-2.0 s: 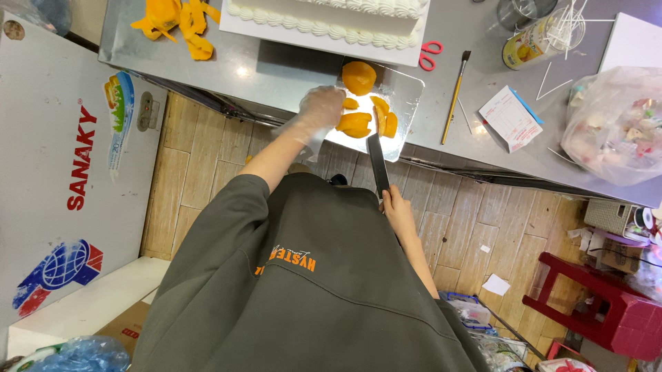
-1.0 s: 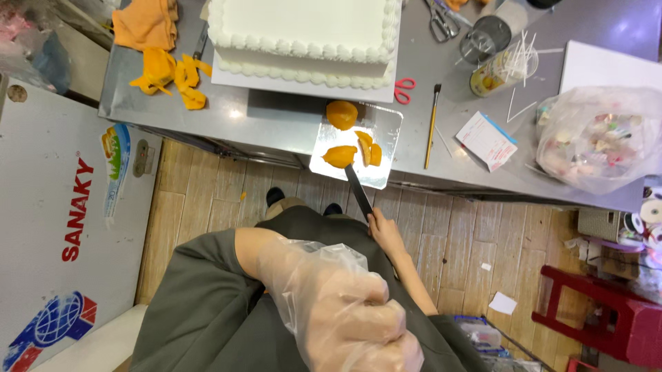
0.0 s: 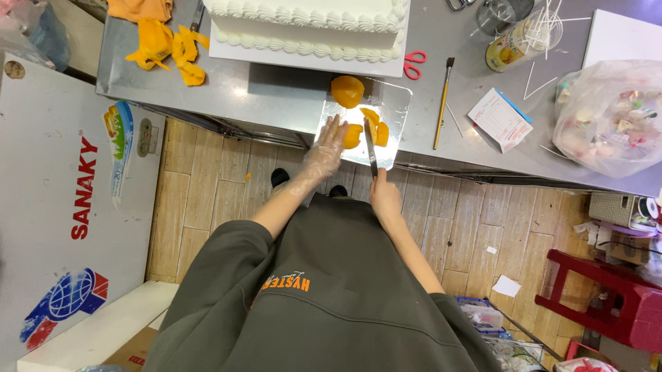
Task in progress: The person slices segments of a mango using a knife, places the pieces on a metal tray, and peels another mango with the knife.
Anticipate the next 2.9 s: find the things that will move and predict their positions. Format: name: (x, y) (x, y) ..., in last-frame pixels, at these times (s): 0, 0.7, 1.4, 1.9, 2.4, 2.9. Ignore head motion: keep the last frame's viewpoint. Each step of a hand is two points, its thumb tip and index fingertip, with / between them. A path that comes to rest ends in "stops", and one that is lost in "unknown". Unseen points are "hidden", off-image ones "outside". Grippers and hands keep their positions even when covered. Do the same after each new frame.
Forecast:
cleaver knife with black handle: (371, 153) (364, 144) (371, 150) (401, 172) (410, 173) (415, 163)
broad peeled mango slice: (351, 135) (351, 130) (349, 134) (363, 120) (408, 102) outside
left hand: (335, 148)/(349, 121) (334, 152)/(351, 119) (338, 149)/(358, 123) (336, 141)/(364, 113) (361, 107)/(396, 98) (361, 112)/(379, 100)
right hand: (373, 177)/(379, 170) (366, 168)/(370, 162) (378, 172)/(380, 164) (402, 192)/(401, 187) (409, 192)/(408, 187) (408, 183)/(421, 170)

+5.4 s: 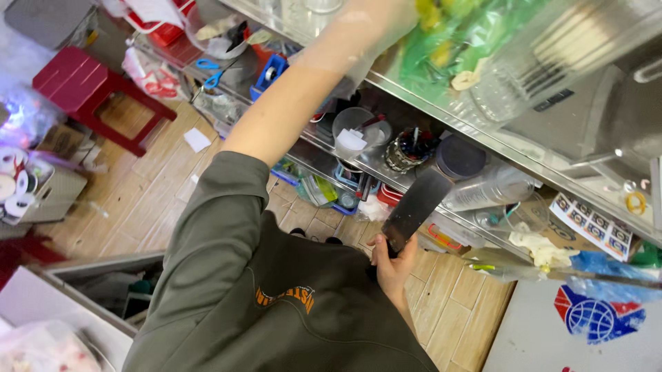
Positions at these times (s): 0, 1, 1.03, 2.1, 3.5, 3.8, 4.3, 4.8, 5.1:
cleaver knife with black handle: (412, 215) (326, 178) (310, 178) outside outside outside outside outside outside
whole yellow mango: hidden (233, 159) (217, 173) outside outside outside outside outside outside
right hand: (380, 236)/(397, 225) (333, 213)/(332, 164) (318, 215)/(317, 164) outside outside outside outside outside outside

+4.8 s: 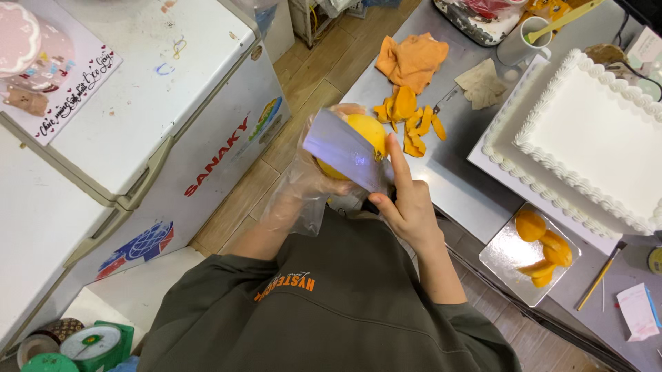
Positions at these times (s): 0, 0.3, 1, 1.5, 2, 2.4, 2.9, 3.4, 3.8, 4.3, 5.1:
cleaver knife with black handle: (352, 155) (344, 182) (348, 177) (424, 101) (427, 107) (430, 105) (326, 205) (325, 207) (330, 231) (320, 232) (328, 180)
whole yellow mango: (354, 145) (348, 153) (349, 153) (329, 159) (324, 167) (305, 152) (325, 153) (336, 164) (336, 175) (342, 186) (342, 148)
left hand: (357, 189)/(345, 120) (333, 171)/(356, 125) (352, 156)/(366, 136) (315, 168)/(341, 135) (309, 178)/(328, 145) (266, 121)/(328, 127) (278, 152)/(332, 136) (318, 165)/(364, 163) (327, 151)/(360, 164) (342, 161)/(363, 180) (326, 172)/(359, 136)
right hand: (367, 199)/(396, 142) (374, 210)/(384, 160) (370, 207)/(378, 154) (420, 119)/(436, 95) (422, 115)/(437, 104) (422, 126)/(427, 113) (356, 228)/(374, 155) (358, 228)/(369, 170) (365, 244)/(365, 181) (361, 243)/(364, 193) (360, 213)/(377, 160)

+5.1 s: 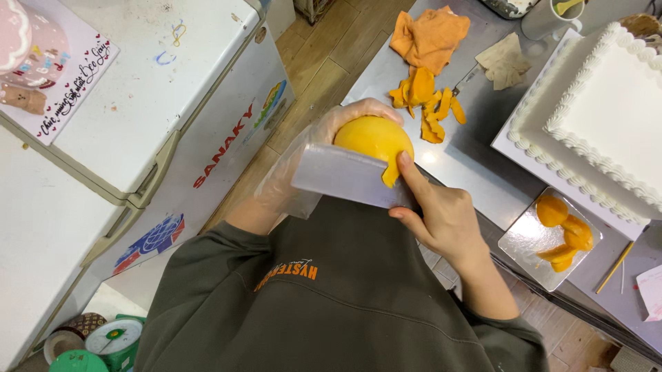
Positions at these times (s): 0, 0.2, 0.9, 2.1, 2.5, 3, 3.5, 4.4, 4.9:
cleaver knife with black handle: (354, 178) (354, 162) (370, 139) (368, 133) (467, 137) (453, 105) (346, 142) (346, 139) (351, 137)
whole yellow mango: (373, 148) (379, 149) (379, 139) (367, 137) (357, 137) (356, 125) (367, 120) (365, 116) (373, 114)
short strip of mango peel: (390, 174) (394, 169) (402, 161) (394, 151) (475, 112) (423, 135) hidden hidden hidden
left hand: (359, 176)/(390, 132) (371, 186)/(383, 123) (391, 181)/(367, 123) (355, 164)/(374, 95) (334, 153)/(372, 104) (327, 106)/(354, 83) (330, 110)/(370, 112) (333, 108)/(365, 84) (359, 116)/(377, 91)
right hand: (389, 212)/(407, 156) (386, 207)/(404, 161) (391, 199)/(413, 146) (396, 181)/(409, 128) (467, 139)/(474, 103) (436, 136)/(469, 110) (362, 176)/(390, 130) (365, 179)/(390, 136) (376, 177)/(399, 133)

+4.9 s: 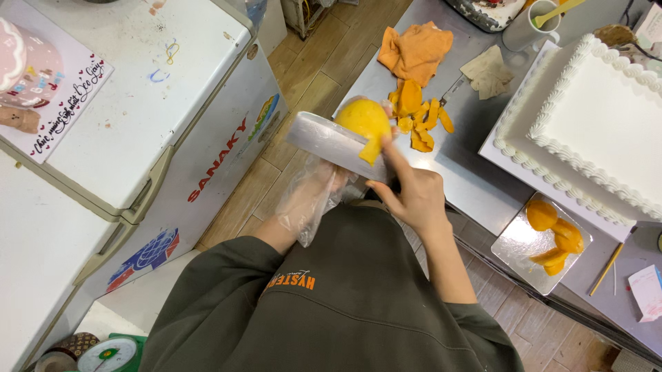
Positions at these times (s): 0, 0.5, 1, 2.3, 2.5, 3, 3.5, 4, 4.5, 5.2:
cleaver knife with black handle: (341, 148) (340, 151) (335, 160) (350, 162) (354, 144) (361, 146) (362, 155) (351, 167) (338, 180) (341, 206)
whole yellow mango: (362, 125) (362, 133) (356, 140) (373, 146) (375, 149) (360, 160) (354, 172) (347, 180) (365, 161) (367, 159)
long strip of mango peel: (370, 151) (368, 165) (364, 175) (387, 187) (393, 185) (399, 180) (394, 191) (377, 194) (350, 188) (368, 208)
left hand: (348, 127)/(365, 103) (332, 123)/(368, 103) (337, 131)/(370, 112) (369, 193)/(375, 122) (375, 195)/(376, 120) (362, 194)/(372, 131) (352, 206)/(372, 150) (336, 210)/(369, 148) (341, 148)/(377, 137) (353, 186)/(381, 132)
right hand: (368, 186)/(388, 142) (367, 191)/(383, 152) (364, 196)/(380, 151) (379, 201)/(398, 149) (380, 186)/(395, 151) (385, 193)/(397, 148) (385, 197)/(386, 159) (384, 208)/(378, 162) (364, 207)/(364, 166) (375, 231)/(383, 175)

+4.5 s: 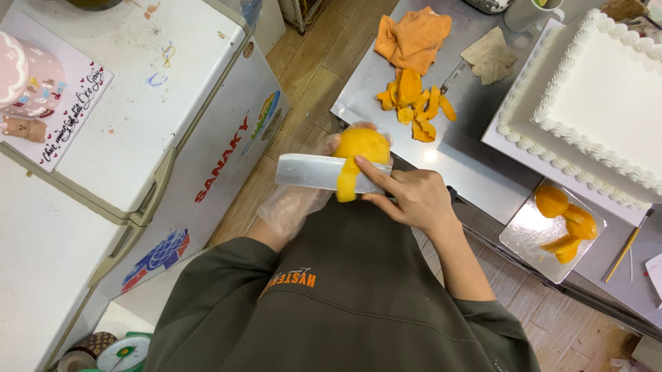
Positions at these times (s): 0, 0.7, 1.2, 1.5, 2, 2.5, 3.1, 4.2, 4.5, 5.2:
cleaver knife with black handle: (336, 174) (341, 200) (330, 165) (337, 158) (347, 169) (344, 177) (348, 191) (457, 62) (339, 147) (339, 143)
whole yellow mango: (362, 153) (361, 150) (364, 139) (367, 142) (364, 141) (369, 154) (367, 168) (350, 135) (356, 126) (362, 125)
long strip of mango peel: (348, 181) (366, 200) (360, 198) (376, 194) (370, 175) (376, 196) (376, 208) (422, 81) stops
left hand: (335, 141)/(373, 128) (348, 179)/(374, 122) (363, 159)/(371, 109) (358, 174)/(368, 111) (356, 150)/(375, 112) (366, 170)/(380, 129) (362, 196)/(389, 149) (323, 111)/(356, 114) (322, 120)/(351, 123) (330, 135)/(335, 130)
right hand: (365, 199)/(361, 158) (377, 223)/(381, 166) (371, 199)/(380, 157) (378, 197)/(388, 153) (384, 196)/(395, 149) (392, 199)/(396, 165) (392, 216)/(397, 176) (443, 102)/(458, 63) (368, 179)/(388, 130) (365, 182)/(379, 143)

